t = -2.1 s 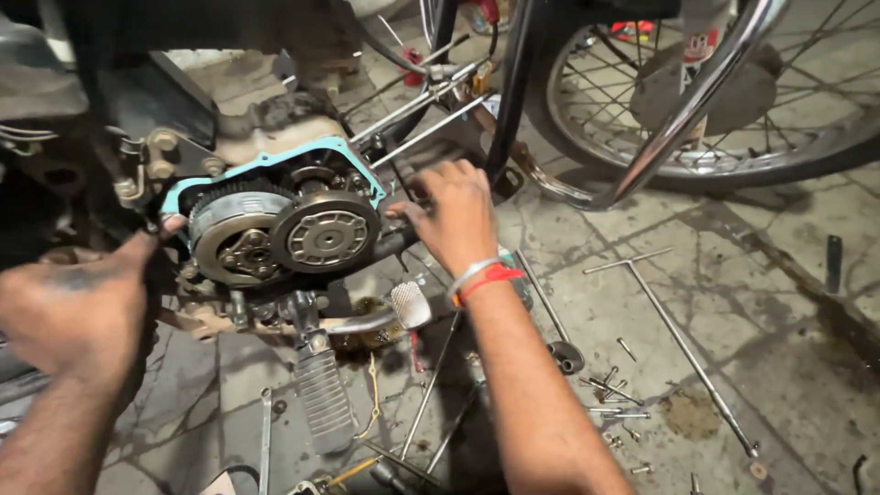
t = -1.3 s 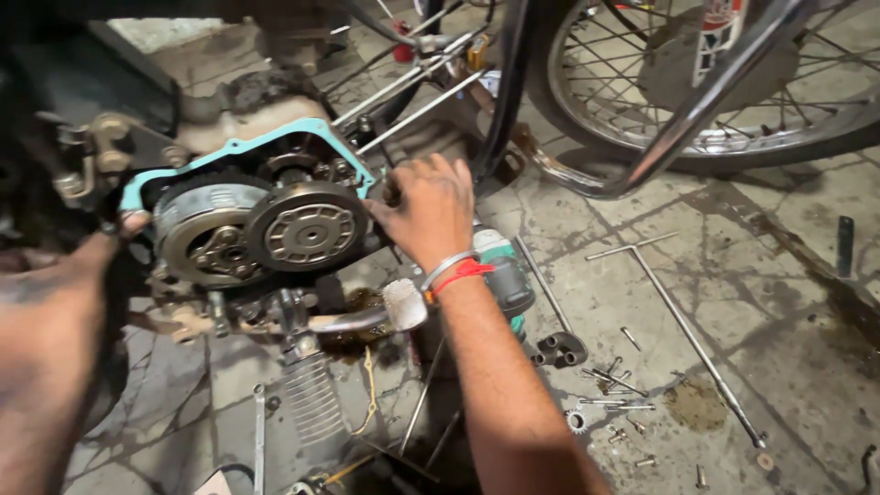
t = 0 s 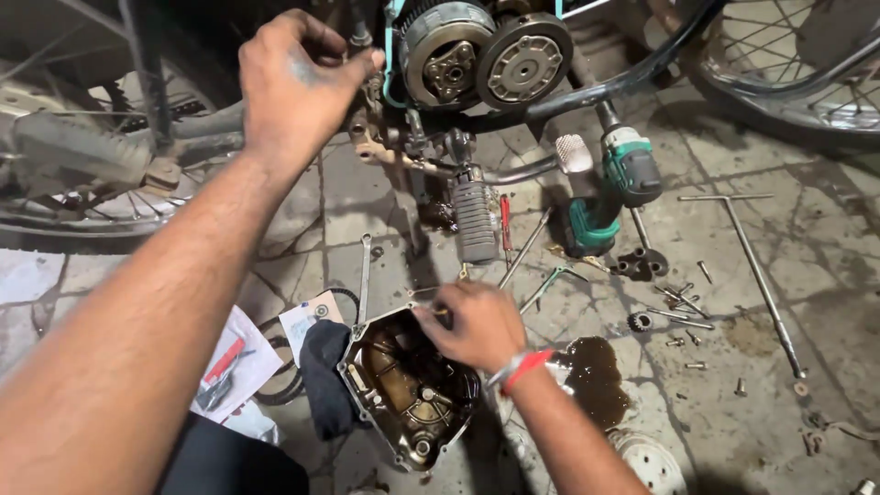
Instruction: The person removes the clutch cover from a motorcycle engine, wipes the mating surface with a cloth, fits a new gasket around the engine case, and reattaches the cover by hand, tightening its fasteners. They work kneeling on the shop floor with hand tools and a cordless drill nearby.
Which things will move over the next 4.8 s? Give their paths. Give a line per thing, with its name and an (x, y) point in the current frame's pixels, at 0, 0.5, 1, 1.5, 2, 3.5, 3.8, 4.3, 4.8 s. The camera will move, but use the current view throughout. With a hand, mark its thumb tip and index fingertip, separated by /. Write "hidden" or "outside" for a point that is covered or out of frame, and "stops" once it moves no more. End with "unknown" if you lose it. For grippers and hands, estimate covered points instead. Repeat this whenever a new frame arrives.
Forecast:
silver metal clutch cover: (410, 388) (413, 379) (412, 379) (411, 295) outside outside outside outside outside
left hand: (369, 55)/(330, 53) (328, 98)/(285, 94) (314, 113)/(278, 108) (272, 87)/(271, 87) (617, 153)/(512, 71) (650, 158)/(556, 59) (731, 134)/outside (635, 37)/outside (557, 59)/outside
right hand: (421, 308)/(451, 311) (430, 352)/(454, 329) (458, 367)/(458, 374) (491, 298)/(485, 310) outside (831, 0)/(777, 0) outside (791, 130)/(719, 92) outside

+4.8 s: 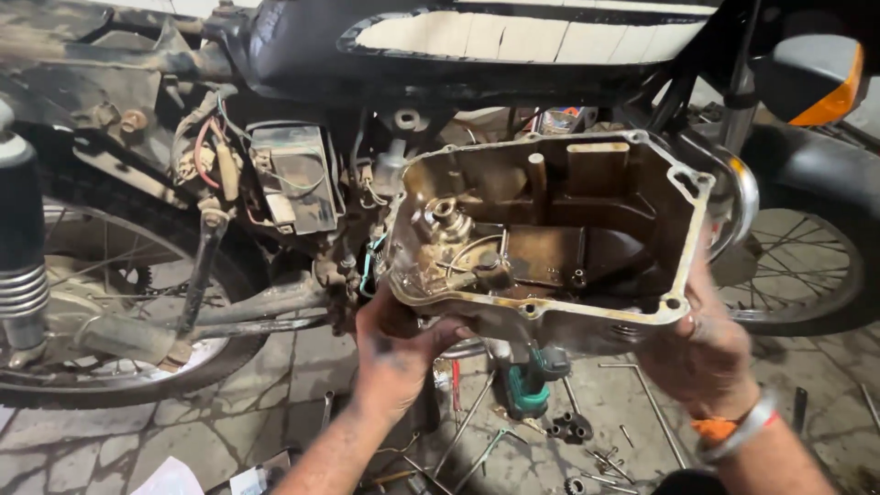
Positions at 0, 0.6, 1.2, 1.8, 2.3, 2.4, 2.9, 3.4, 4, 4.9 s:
silver metal clutch cover: (547, 241) (521, 276) (474, 331) (446, 301) (448, 316) (447, 327) (446, 325) (447, 310) (449, 296) (445, 296)
left hand: (448, 329)/(440, 274) (470, 343)/(444, 317) (430, 351)/(385, 363) (417, 314)/(393, 327) (423, 332)/(394, 348) (424, 345)/(392, 359) (423, 339)/(383, 349) (427, 317)/(381, 320) (428, 303)/(380, 303) (422, 301)/(384, 312)
right hand: (693, 318)/(639, 209) (566, 345)/(603, 226) (528, 316)/(533, 299) (492, 282)/(480, 282) (495, 295)/(480, 296) (499, 306)/(483, 307) (496, 301)/(482, 311) (495, 283)/(489, 313) (494, 274)/(486, 289) (481, 286)/(493, 267)

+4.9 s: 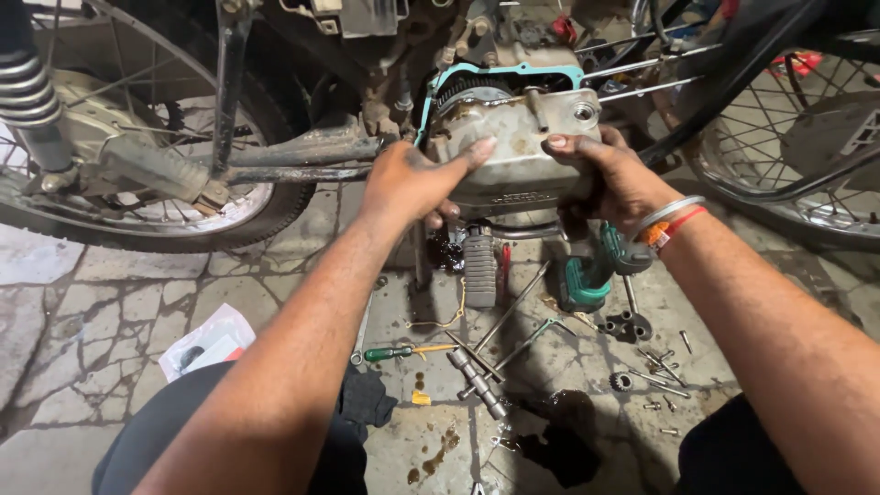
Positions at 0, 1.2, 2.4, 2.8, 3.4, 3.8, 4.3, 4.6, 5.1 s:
silver metal clutch cover: (512, 154) (515, 159) (513, 149) (511, 136) stops
left hand: (487, 151)/(436, 169) (450, 230)/(409, 187) (444, 219)/(413, 184) (441, 209)/(406, 187) (432, 202)/(430, 200) (429, 201)/(426, 204) (427, 202)/(426, 207) (426, 202)/(429, 201) (432, 193)/(427, 187)
right hand: (561, 142)/(573, 129) (569, 143)/(567, 135) (577, 116)/(559, 133) (565, 101)/(556, 127) (566, 109)/(553, 130) (567, 109)/(551, 133) (569, 105)/(547, 128) (568, 101)/(545, 127) (568, 96)/(546, 121)

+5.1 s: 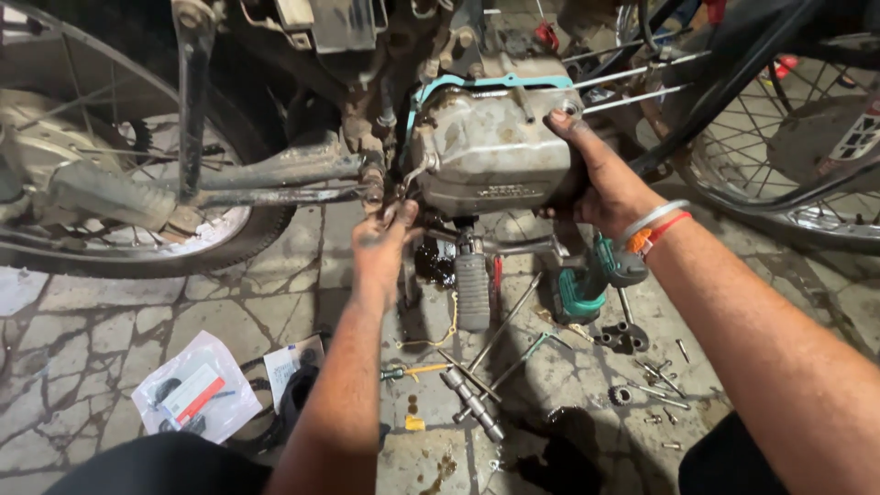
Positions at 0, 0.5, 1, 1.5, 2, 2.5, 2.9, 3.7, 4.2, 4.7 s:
right hand: (559, 114)/(534, 136) (561, 112)/(536, 139) (559, 117)/(537, 138) (554, 118)/(531, 142) (558, 117)/(532, 148) (555, 119)/(531, 145) (561, 113)/(536, 140) (560, 105)/(538, 134) (574, 99)/(549, 128) (571, 99)/(545, 128)

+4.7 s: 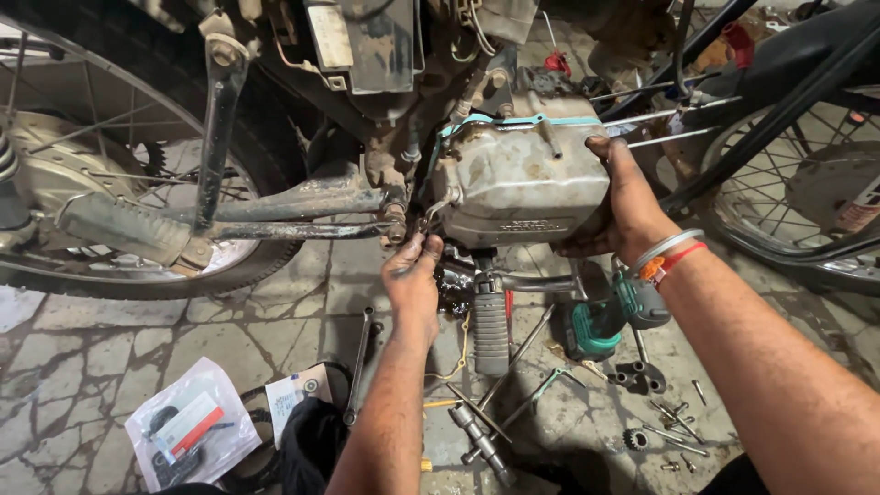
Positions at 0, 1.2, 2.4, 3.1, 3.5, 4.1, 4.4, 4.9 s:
left hand: (437, 241)/(431, 235) (435, 233)/(428, 222) (426, 242)/(433, 250) (431, 238)/(435, 237) (433, 235)/(432, 232) (428, 235)/(421, 230) (448, 241)/(416, 232) (470, 235)/(418, 233)
right hand: (599, 138)/(566, 162) (593, 135)/(571, 156) (680, 123)/(672, 168) (684, 130)/(675, 175) (683, 131)/(672, 177) (668, 140)/(657, 183) (671, 138)/(660, 180) (659, 139)/(648, 180)

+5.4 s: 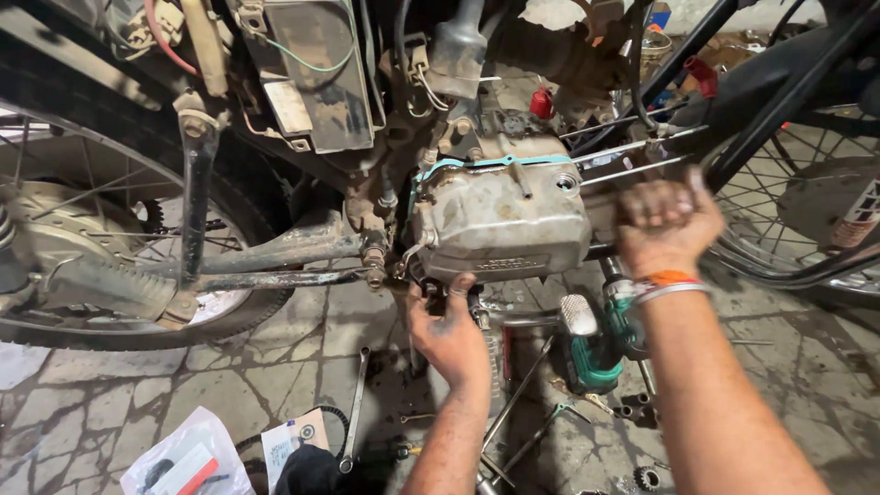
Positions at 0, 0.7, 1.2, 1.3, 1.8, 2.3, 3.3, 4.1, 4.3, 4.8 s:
left hand: (467, 276)/(440, 275) (468, 278)/(431, 274) (466, 279)/(435, 273) (466, 278)/(428, 276) (463, 280)/(420, 280) (466, 276)/(417, 276) (468, 273)/(417, 269) (460, 273)/(430, 268) (456, 274)/(430, 264) (460, 276)/(432, 271)
right hand: (699, 174)/(690, 211) (666, 166)/(659, 215) (658, 168)/(649, 214) (656, 164)/(647, 211) (626, 161)/(607, 161) (589, 175)/(602, 153) (563, 183)/(553, 179) (569, 181)/(567, 180) (609, 173)/(615, 178) (620, 213)/(625, 219)

